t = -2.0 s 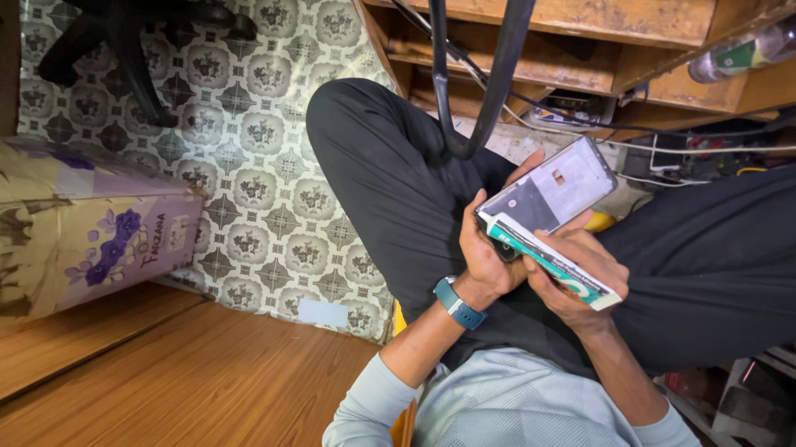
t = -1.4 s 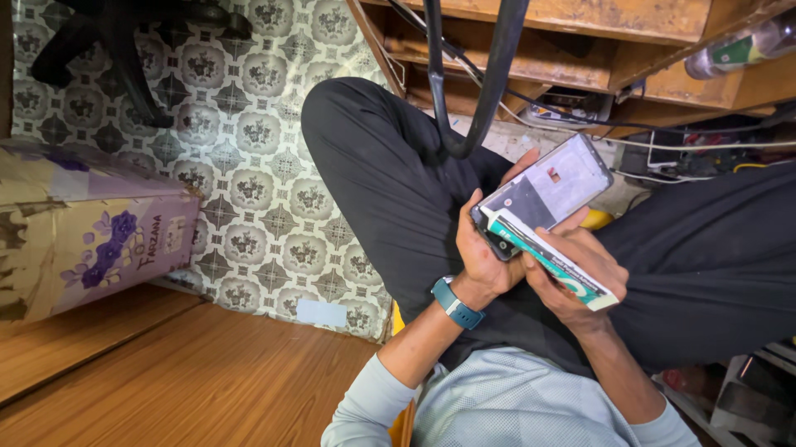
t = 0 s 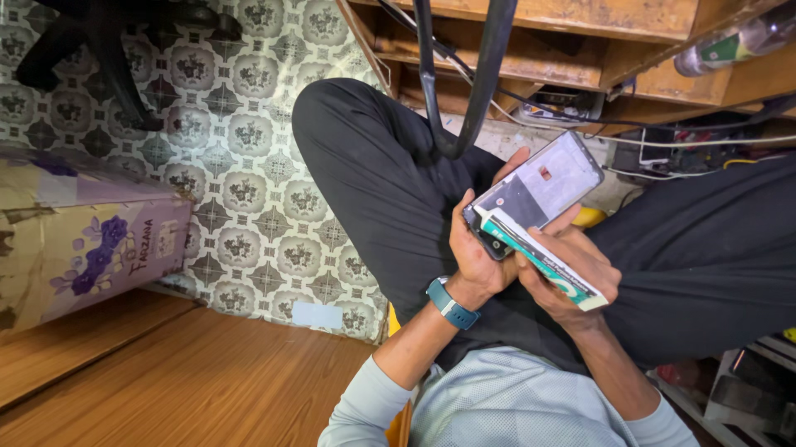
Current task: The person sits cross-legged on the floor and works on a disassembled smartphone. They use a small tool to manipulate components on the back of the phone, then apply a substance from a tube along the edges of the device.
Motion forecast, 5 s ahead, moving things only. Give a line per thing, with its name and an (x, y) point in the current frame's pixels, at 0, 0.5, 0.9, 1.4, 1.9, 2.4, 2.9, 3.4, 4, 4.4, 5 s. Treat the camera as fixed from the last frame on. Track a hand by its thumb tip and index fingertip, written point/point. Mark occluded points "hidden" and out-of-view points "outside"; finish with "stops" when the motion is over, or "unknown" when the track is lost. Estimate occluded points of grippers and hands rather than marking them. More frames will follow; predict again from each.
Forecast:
disassembled smartphone frame: (535, 194) (534, 193) (534, 194) (535, 199) (534, 227) (529, 230) (532, 219) (534, 220) (534, 216) (526, 213) (542, 200)
teal and white glue tube: (542, 258) (544, 258) (556, 254) (618, 242) (583, 220) (568, 223) (578, 219) (582, 227) (569, 231) (553, 232) (601, 271)
left hand: (470, 186)/(526, 154) (465, 187)/(528, 149) (468, 188)/(527, 154) (469, 188)/(534, 159) (495, 198)/(547, 186) (495, 202)/(545, 194) (486, 194)/(546, 174) (494, 194)/(549, 178) (499, 200)/(551, 178) (486, 195)/(540, 178) (469, 183)/(536, 166)
right hand: (519, 246)/(536, 228) (524, 243)/(539, 225) (533, 235)/(550, 222) (609, 245)/(647, 205) (539, 209)/(578, 208) (533, 213)/(567, 211) (530, 217)/(582, 203) (541, 204)/(584, 207) (524, 216)/(573, 209) (524, 221)/(560, 216) (583, 279)/(608, 226)

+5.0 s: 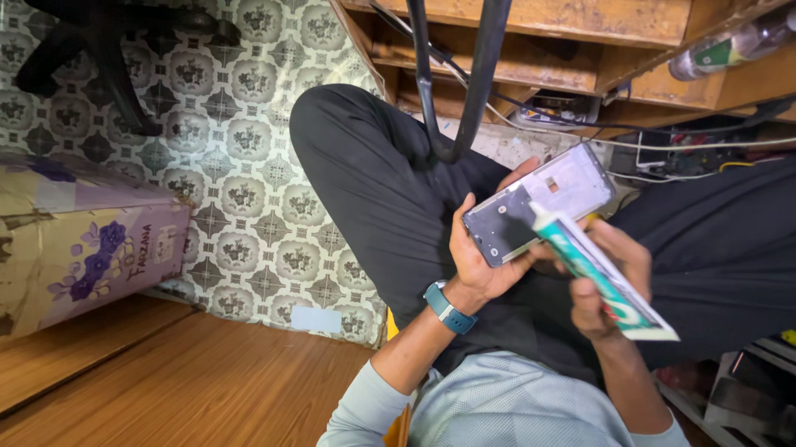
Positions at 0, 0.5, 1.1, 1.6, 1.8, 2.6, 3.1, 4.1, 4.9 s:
teal and white glue tube: (598, 274) (554, 269) (547, 271) (547, 270) (553, 268) (561, 263) (566, 260) (613, 258) (588, 253)
right hand: (580, 283)/(605, 229) (527, 250)/(540, 241) (521, 256)/(536, 241) (524, 252)/(538, 240) (530, 248)/(544, 238) (540, 240)/(553, 232) (546, 238)/(561, 228) (592, 252)/(629, 224) (569, 236)/(579, 228)

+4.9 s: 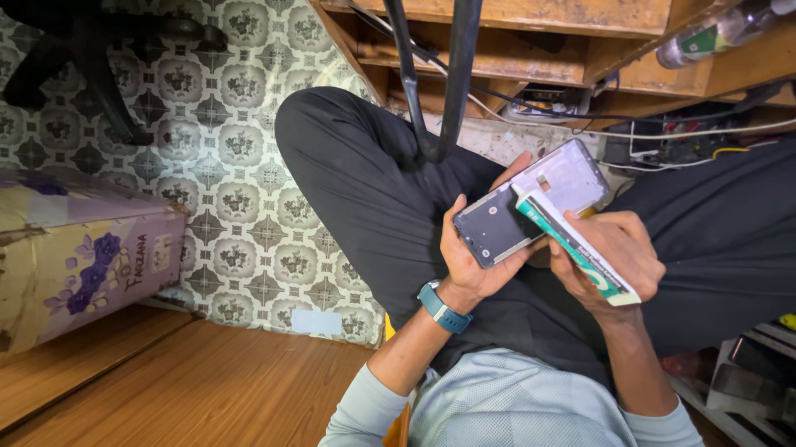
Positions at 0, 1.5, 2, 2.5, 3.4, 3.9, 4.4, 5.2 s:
teal and white glue tube: (576, 246) (590, 242) (588, 243) (595, 243) (613, 235) (618, 230) stops
right hand: (557, 230)/(566, 221) (570, 220)/(582, 215) (569, 225)/(582, 215) (577, 222)/(594, 212) (591, 213)/(614, 201) (598, 210)/(623, 196) stops

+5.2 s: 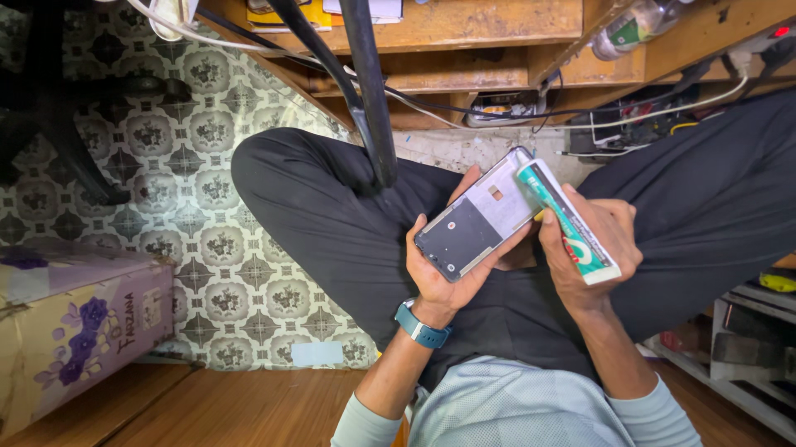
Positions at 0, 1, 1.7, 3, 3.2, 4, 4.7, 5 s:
disassembled smartphone frame: (486, 214) (489, 200) (479, 180) (487, 200) (477, 194) (484, 192) (478, 192) (477, 192)
teal and white glue tube: (567, 221) (653, 230) (595, 255) (601, 225) (537, 228) (521, 230) (515, 235) (513, 234)
left hand: (418, 212)/(476, 168) (422, 208)/(481, 141) (424, 203)/(474, 115) (420, 176)/(501, 143) (417, 179)/(495, 140) (421, 178)/(505, 160) (415, 180)/(497, 139) (415, 180)/(497, 138)
right hand: (547, 205)/(567, 189) (655, 238)/(673, 206) (535, 261)/(601, 209) (575, 228)/(563, 189) (507, 227)/(504, 194) (488, 222)/(492, 195) (481, 226)/(488, 198) (479, 225)/(488, 198)

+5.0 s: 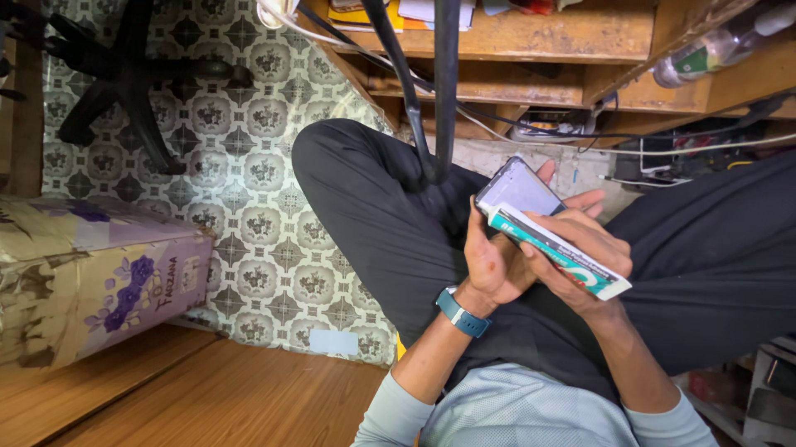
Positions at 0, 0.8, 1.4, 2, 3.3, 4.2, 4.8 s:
teal and white glue tube: (557, 251) (557, 252) (566, 247) (565, 246) (575, 244) (576, 240) (582, 238)
left hand: (466, 188)/(550, 157) (468, 189)/(549, 161) (467, 190)/(551, 161) (471, 189)/(552, 160) (468, 193)/(553, 166) (470, 196)/(554, 169) (472, 199)/(556, 175)
right hand: (524, 237)/(537, 213) (524, 239)/(538, 217) (532, 234)/(549, 213) (534, 231)/(549, 211) (546, 227)/(561, 207) (547, 222)/(565, 202) (554, 221)/(571, 201)

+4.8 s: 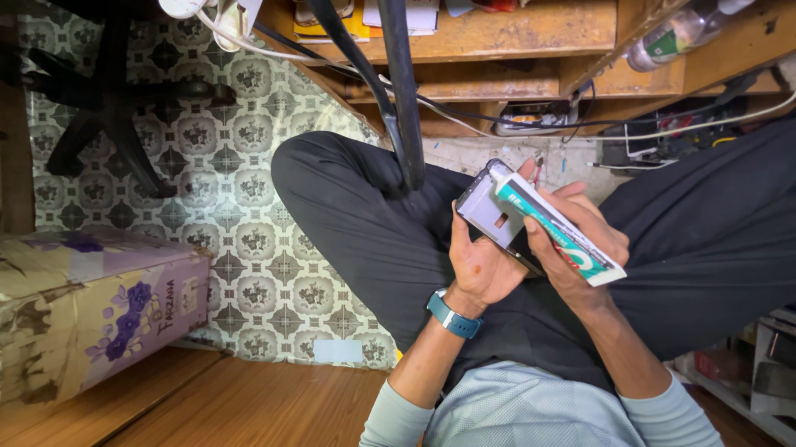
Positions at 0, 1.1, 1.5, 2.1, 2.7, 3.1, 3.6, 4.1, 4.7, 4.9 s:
disassembled smartphone frame: (509, 215) (512, 203) (531, 183) (544, 193) (517, 211) (508, 206) (511, 208) (512, 208) (509, 207) (501, 203)
teal and white glue tube: (560, 228) (698, 227) (679, 239) (691, 226) (726, 243) (565, 278) (537, 268) stops
left hand: (449, 198)/(532, 167) (419, 188)/(504, 132) (435, 167)/(522, 104) (469, 180)/(528, 125) (434, 195)/(517, 171) (415, 194)/(511, 156) (411, 198)/(516, 156) (413, 198)/(515, 156) (413, 199)/(512, 158) (409, 202)/(497, 157)
right hand: (531, 213)/(546, 192) (691, 235)/(715, 191) (681, 237)/(698, 204) (680, 214)/(710, 193) (703, 275)/(726, 186) (528, 278)/(536, 251) (504, 259)/(513, 237) stops

